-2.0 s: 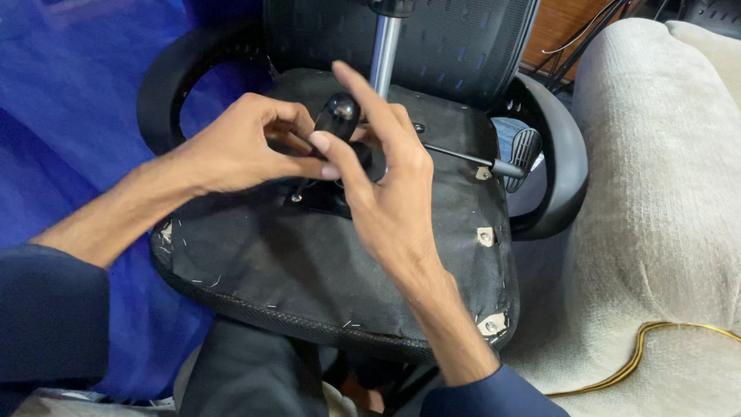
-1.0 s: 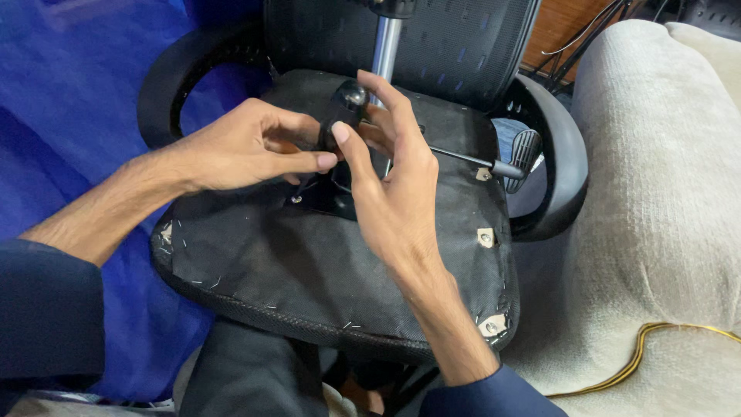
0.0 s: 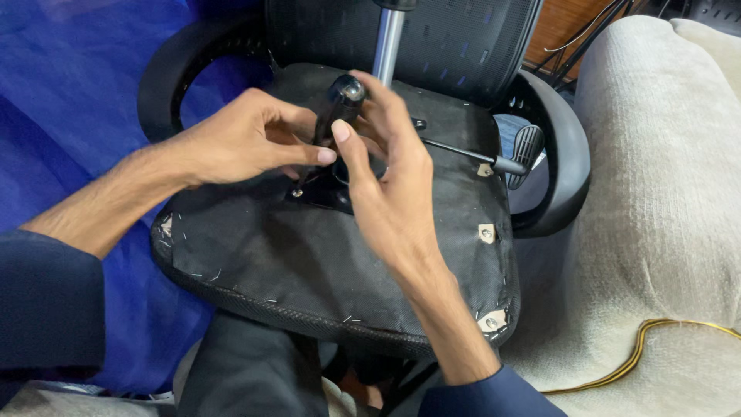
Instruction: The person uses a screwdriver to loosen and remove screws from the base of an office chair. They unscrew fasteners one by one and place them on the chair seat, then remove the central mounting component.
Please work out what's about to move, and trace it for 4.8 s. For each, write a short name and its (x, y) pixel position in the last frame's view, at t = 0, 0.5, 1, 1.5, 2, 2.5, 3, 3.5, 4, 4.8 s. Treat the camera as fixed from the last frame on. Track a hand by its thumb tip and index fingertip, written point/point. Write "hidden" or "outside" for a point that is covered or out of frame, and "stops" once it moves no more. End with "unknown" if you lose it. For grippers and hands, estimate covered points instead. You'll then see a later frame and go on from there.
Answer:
left hand: (328, 160)/(328, 157) (325, 159)/(322, 153) (330, 164)/(328, 148) (330, 163)/(333, 142) (326, 166)/(320, 147) (330, 168)/(326, 146) (329, 174)/(321, 151) (326, 169)/(324, 149) (324, 167)/(328, 137) (325, 165)/(300, 150)
right hand: (336, 125)/(355, 68) (328, 124)/(348, 70) (318, 133)/(345, 70) (319, 134)/(348, 75) (313, 145)/(349, 86) (319, 143)/(342, 84) (316, 141)/(335, 81) (315, 131)/(348, 65) (322, 124)/(359, 53) (312, 133)/(328, 72)

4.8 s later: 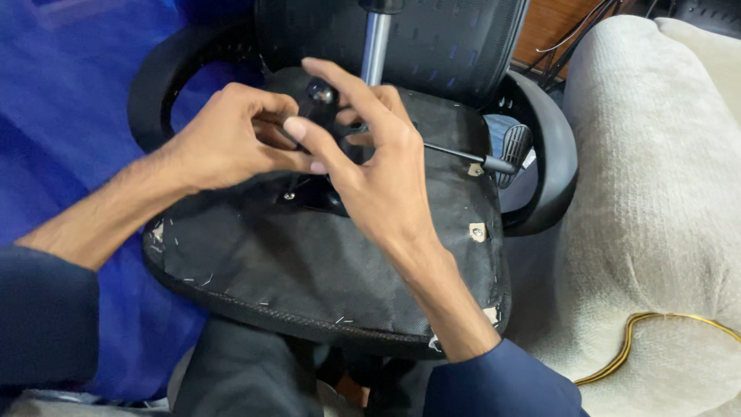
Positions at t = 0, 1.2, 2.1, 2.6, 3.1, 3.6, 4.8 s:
black screwdriver: (314, 117) (324, 121) (351, 93) (342, 104) (330, 112) (320, 109) (322, 104)
left hand: (316, 163)/(291, 149) (317, 162)/(330, 152) (305, 135)/(318, 107) (282, 194)/(285, 182) (289, 196)/(288, 184) (284, 195)/(288, 182) (316, 147)/(305, 130)
right hand: (301, 132)/(316, 70) (328, 126)/(348, 65) (357, 96)/(384, 40) (349, 93)/(374, 42) (335, 102)/(356, 47) (322, 104)/(333, 42) (310, 109)/(330, 58)

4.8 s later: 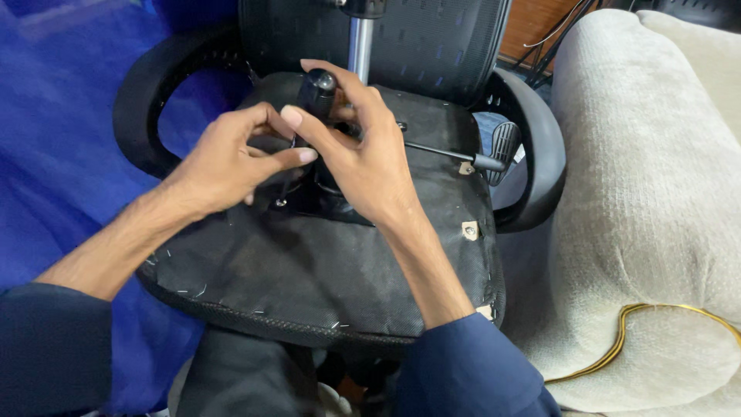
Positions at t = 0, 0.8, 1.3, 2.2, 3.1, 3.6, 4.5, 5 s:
left hand: (305, 157)/(294, 141) (306, 151)/(320, 128) (306, 159)/(296, 142) (302, 153)/(304, 138) (296, 154)/(306, 144) (288, 157)/(299, 151) (301, 158)/(314, 151) (309, 161)/(313, 155)
right hand: (296, 122)/(313, 71) (297, 120)/(315, 65) (281, 128)/(295, 76) (281, 124)/(292, 73) (303, 111)/(312, 63) (303, 111)/(312, 66) (300, 113)/(306, 56) (283, 127)/(305, 70)

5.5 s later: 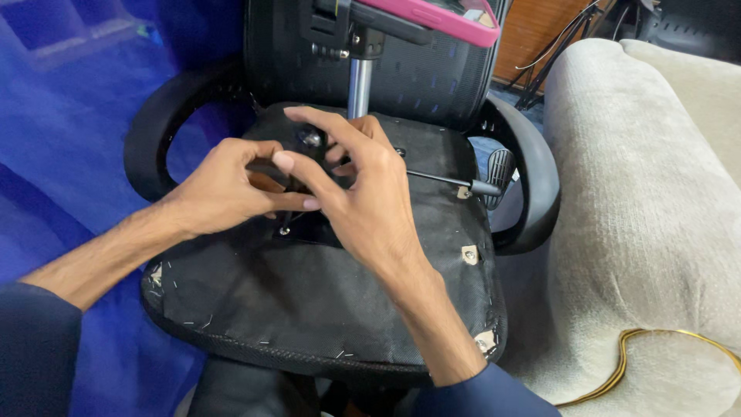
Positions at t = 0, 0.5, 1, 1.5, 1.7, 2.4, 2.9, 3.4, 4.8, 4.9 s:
left hand: (306, 205)/(293, 189) (308, 206)/(295, 191) (309, 206)/(297, 186) (304, 196)/(309, 186) (301, 189)/(305, 179) (306, 201)/(309, 183) (305, 195)/(311, 190) (303, 197)/(311, 188) (301, 185)/(317, 173) (300, 184)/(313, 174)
right hand: (292, 165)/(301, 118) (300, 174)/(302, 121) (297, 167)/(300, 107) (300, 157)/(309, 93) (304, 157)/(313, 94) (308, 163)/(316, 103) (301, 158)/(316, 101) (292, 165)/(316, 100) (303, 156)/(317, 110) (303, 152)/(319, 105)

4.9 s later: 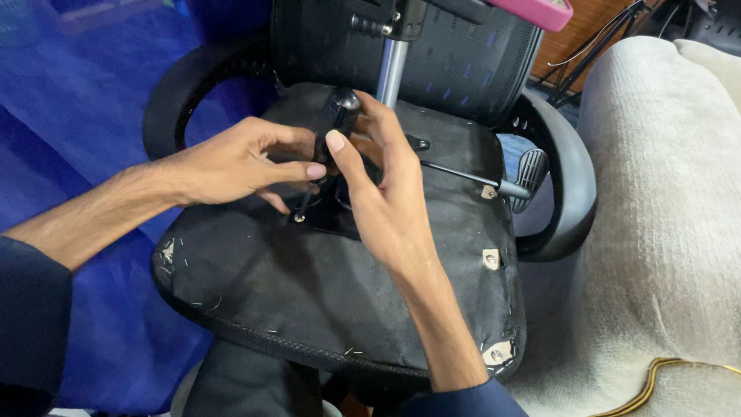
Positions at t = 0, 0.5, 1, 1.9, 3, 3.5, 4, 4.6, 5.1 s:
left hand: (321, 171)/(335, 162) (315, 175)/(321, 168) (319, 173)/(324, 166) (320, 172)/(325, 162) (323, 187)/(319, 172) (324, 183)/(326, 169) (320, 179)/(322, 171) (325, 172)/(326, 159) (323, 183)/(327, 167)
right hand: (330, 136)/(351, 87) (328, 142)/(342, 92) (313, 137)/(330, 92) (336, 135)/(348, 96) (302, 156)/(323, 107) (313, 147)/(335, 88) (317, 139)/(340, 81) (325, 131)/(338, 70) (316, 140)/(332, 79)

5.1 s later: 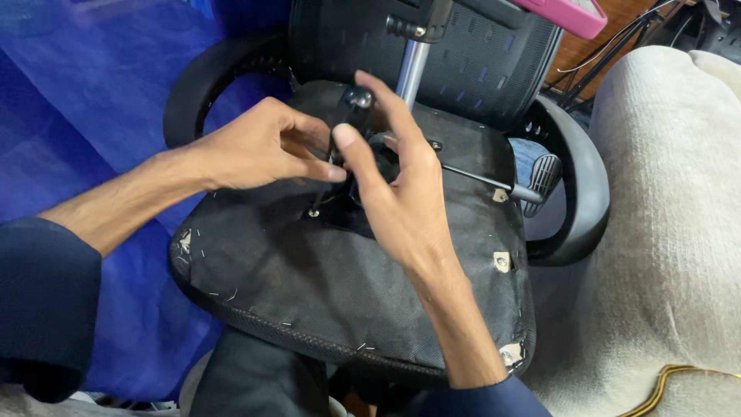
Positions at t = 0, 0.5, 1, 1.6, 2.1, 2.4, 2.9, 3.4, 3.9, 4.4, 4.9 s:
black screwdriver: (346, 126) (353, 134) (355, 142) (353, 135) (348, 131) (360, 140) (362, 134) (364, 129) (365, 127) (359, 135) (360, 139)
left hand: (342, 179)/(344, 163) (337, 182)/(339, 163) (347, 185)/(335, 163) (355, 183)/(331, 179) (347, 180)/(355, 161) (352, 188)/(342, 168) (356, 185)/(331, 168) (352, 175)/(337, 155) (351, 178)/(341, 158) (355, 187)/(336, 163) (350, 189)/(325, 178)
right hand: (342, 136)/(360, 76) (344, 140)/(362, 88) (332, 151)/(356, 85) (345, 147)/(367, 77) (354, 143)/(368, 88) (336, 152)/(362, 96) (344, 146)/(355, 94) (360, 137)/(362, 80) (364, 137)/(361, 83) (358, 148)/(347, 91) (357, 164)/(352, 103)

